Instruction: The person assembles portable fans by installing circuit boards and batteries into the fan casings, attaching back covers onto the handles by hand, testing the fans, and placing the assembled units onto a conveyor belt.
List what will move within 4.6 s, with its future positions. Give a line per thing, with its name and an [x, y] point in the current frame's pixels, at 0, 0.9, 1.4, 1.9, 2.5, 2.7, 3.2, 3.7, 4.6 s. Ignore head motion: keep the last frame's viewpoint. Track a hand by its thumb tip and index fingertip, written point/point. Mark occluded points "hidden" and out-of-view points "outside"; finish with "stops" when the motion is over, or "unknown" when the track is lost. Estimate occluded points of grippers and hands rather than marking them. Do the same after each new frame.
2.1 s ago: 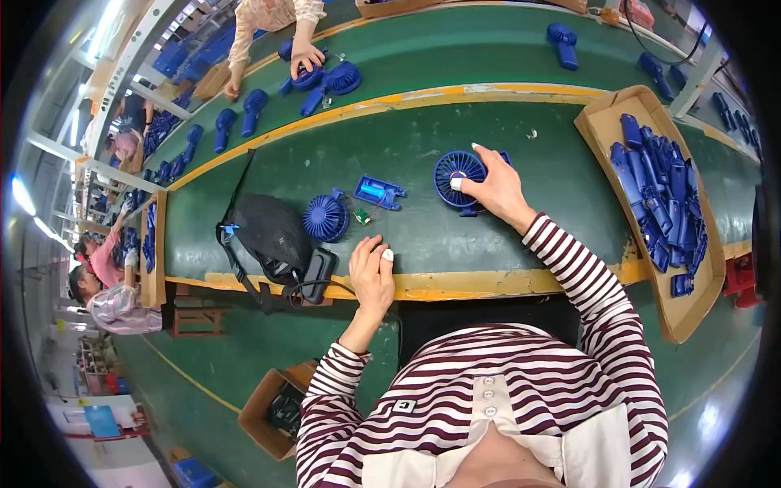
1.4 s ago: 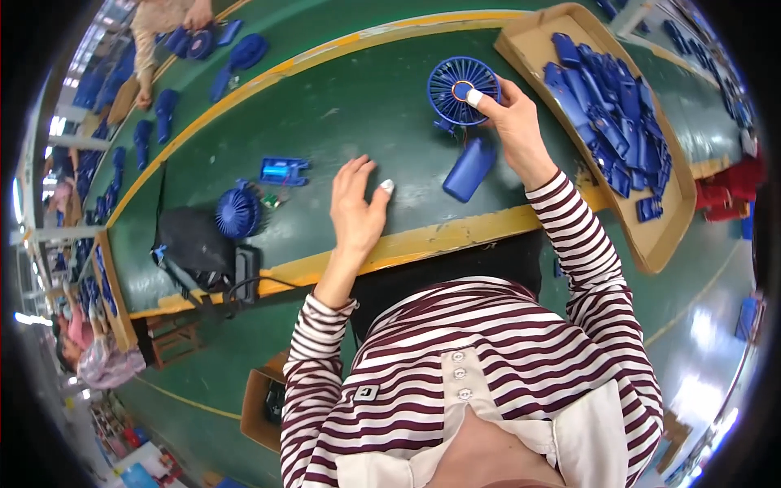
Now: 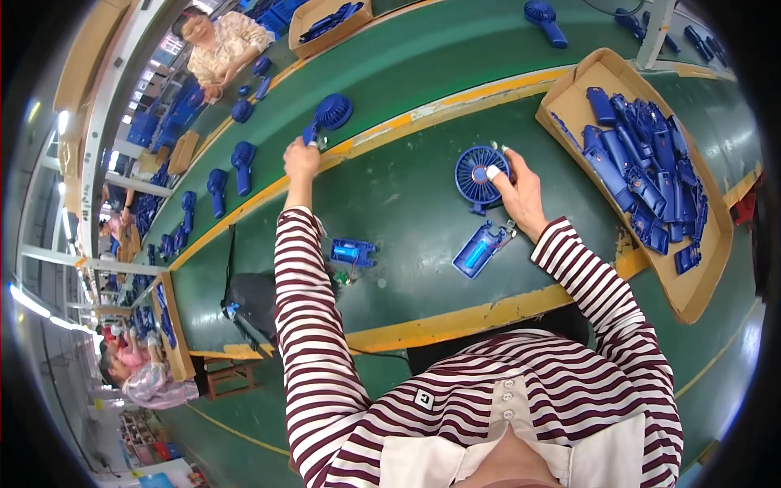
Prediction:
blue handheld fan with wired battery handle: [481, 177] [483, 172] [533, 175] [532, 183] [500, 220] [472, 246] [466, 240] [461, 241] [440, 239]
blue handheld fan with wired battery handle: [331, 115] [351, 150] [355, 218] stops
left hand: [310, 142]/[303, 139] [316, 233]/[303, 220] [458, 266]/[445, 235] [464, 276]/[471, 262] [471, 280]/[464, 264] [486, 293]/[481, 275] [470, 275]/[473, 273] [461, 270]/[474, 273] [444, 265]/[459, 259]
right hand: [493, 172]/[504, 152] [495, 165]/[505, 146] [549, 177]/[547, 160] [556, 188]/[541, 179] [517, 223]/[510, 204] [488, 233]/[484, 204] [482, 232]/[472, 218] [478, 285]/[475, 271] [480, 298]/[478, 294]

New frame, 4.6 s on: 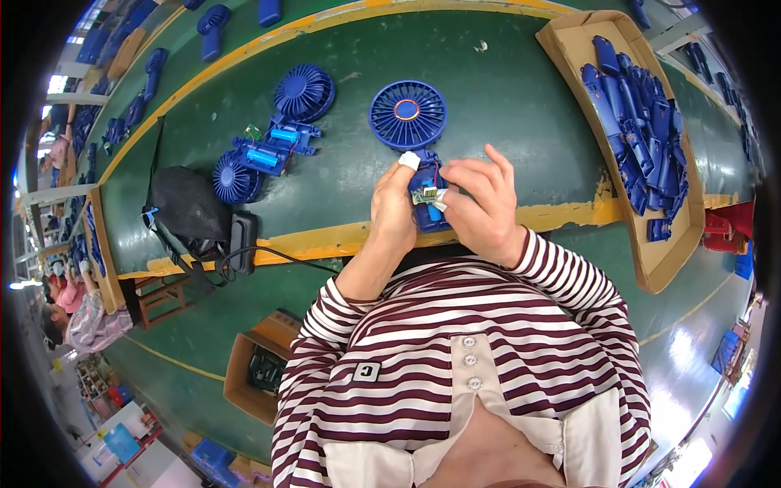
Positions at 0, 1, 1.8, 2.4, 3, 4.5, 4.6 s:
blue handheld fan with wired battery handle: [409, 124] [423, 129] [426, 139] [428, 140] [428, 150] [401, 142] [406, 141]
left hand: [408, 158]/[425, 154] [423, 165]/[438, 160] [419, 168]/[443, 168] [419, 174]/[439, 173] [440, 194]/[449, 193] [418, 177]/[425, 171] [419, 176]/[427, 170]
right hand: [450, 203]/[449, 197] [460, 197]/[454, 190] [468, 179]/[459, 169] [466, 192]/[459, 178] [462, 208]/[459, 196] [483, 195]/[489, 159] [507, 186]/[514, 152]

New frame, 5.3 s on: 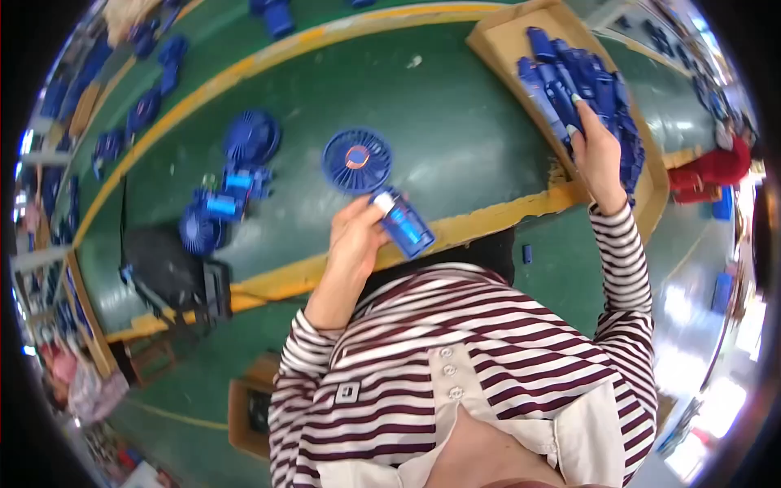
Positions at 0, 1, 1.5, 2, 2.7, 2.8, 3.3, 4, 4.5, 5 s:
blue handheld fan with wired battery handle: [361, 168] [355, 176] [351, 175] [358, 173] [353, 169] [349, 168] [351, 170] [350, 168] [358, 151] [352, 156]
blue handle back cover: [565, 107] [437, 196] [423, 217] [404, 220] [407, 217] [405, 218] [405, 220] [406, 219] [415, 202] [405, 209]
left hand: [382, 202]/[391, 194] [392, 203]/[402, 195] [369, 189]/[394, 191] [372, 189]/[397, 191] [387, 195]/[397, 190] [385, 197]/[394, 187] [387, 200]/[395, 191] [396, 205]/[395, 185] [346, 180]/[390, 173] [381, 184]/[396, 175]
right hand: [574, 131]/[572, 101] [449, 222]/[450, 177] [426, 243]/[427, 194] [415, 246]/[413, 198] [411, 244]/[419, 195] [406, 233]/[414, 201] [401, 230]/[398, 222] [403, 227]/[401, 218] [421, 186]/[401, 204] [395, 223]/[394, 215]

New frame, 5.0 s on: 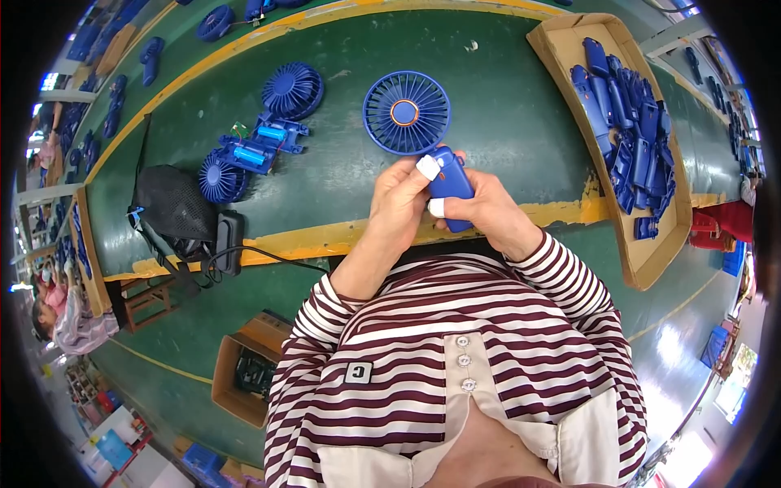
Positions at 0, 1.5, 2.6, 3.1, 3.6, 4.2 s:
blue handheld fan with wired battery handle: [409, 122] outside outside stops
blue handle back cover: [450, 189] outside outside stops
blue handheld fan with wired battery handle: hidden [251, 2] outside [240, 102] [216, 120] [216, 120]
blue handheld fan with wired battery handle: hidden outside outside outside outside [338, 53]
left hand: [430, 158]/[444, 152] [423, 186]/[428, 177] [424, 186]/[429, 175] [425, 182]/[430, 172] [427, 184]/[433, 175] [427, 168]/[429, 162]
right hand: [436, 201]/[435, 192] outside [299, 8]/[293, 4] [224, 132]/[204, 119] outside [363, 73]/[367, 14]

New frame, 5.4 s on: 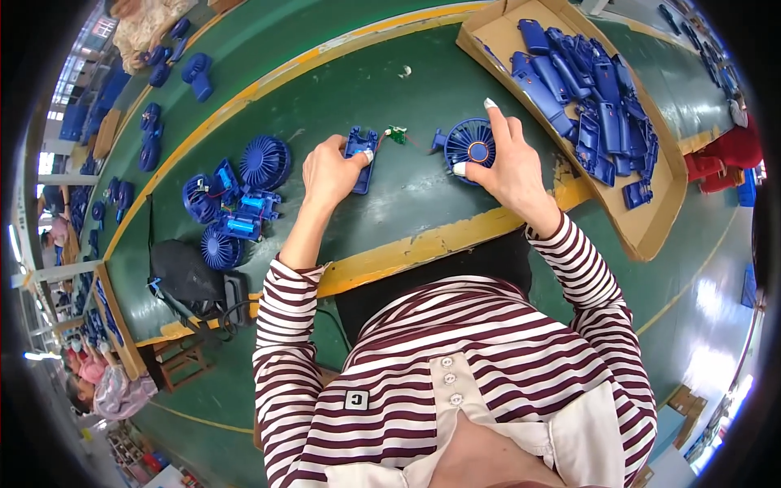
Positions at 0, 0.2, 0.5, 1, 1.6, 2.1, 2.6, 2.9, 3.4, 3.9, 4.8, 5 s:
blue handheld fan with wired battery handle: [471, 148] [481, 142] [460, 145] [391, 178] [382, 178] [328, 173] [368, 169] [406, 175] [381, 178] [332, 172] [353, 184] [356, 184]
left hand: [364, 156]/[346, 146] [361, 172]/[357, 166] [349, 217]/[365, 205] [410, 238]/[402, 215] [403, 212]/[406, 211] [348, 194]/[366, 200] [399, 214]/[407, 217] [406, 221]/[417, 232] [390, 208]/[408, 214] [360, 196]/[379, 189] [365, 206]/[388, 201] [369, 206]/[393, 199]
right hand: [471, 166]/[493, 110] [481, 153]/[499, 95] [477, 148]/[454, 83] [378, 129]/[368, 138] [369, 130]/[369, 141] [431, 172]/[425, 156] [393, 226]/[375, 216] [400, 244]/[376, 236] [417, 254]/[411, 240] [403, 232]/[399, 230] [413, 206]/[400, 201] [414, 204]/[401, 201]

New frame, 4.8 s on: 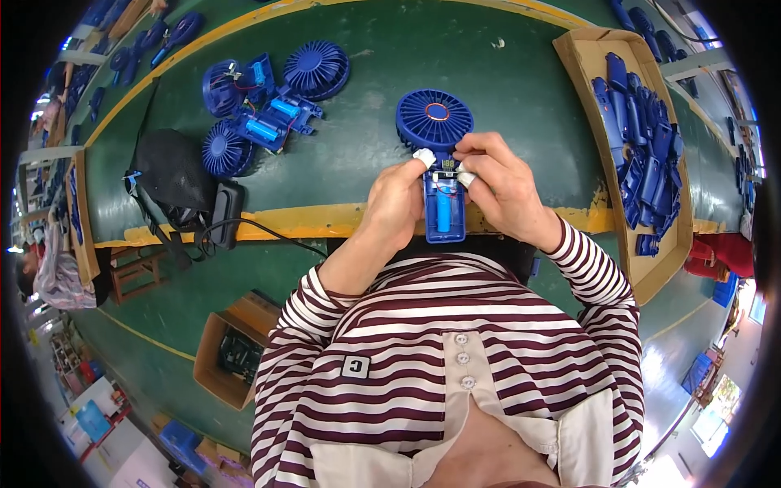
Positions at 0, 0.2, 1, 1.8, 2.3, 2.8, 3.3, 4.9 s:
blue handheld fan with wired battery handle: [434, 127] [435, 128] [436, 130] [440, 137] [443, 137] [444, 138] [446, 139] [451, 138]
left hand: [422, 155]/[444, 159] [426, 157]/[449, 159] [423, 163]/[444, 164] [441, 182]/[448, 185] [446, 202]/[452, 184] [449, 206]/[455, 184] [454, 206]/[459, 187] [451, 177]/[458, 180]
right hand: [475, 174]/[467, 164] [476, 173]/[467, 164] [470, 185]/[467, 173] [461, 198]/[465, 189] [467, 199]/[472, 189] [469, 208]/[470, 196] [470, 207]/[471, 191] [473, 195]/[479, 192]

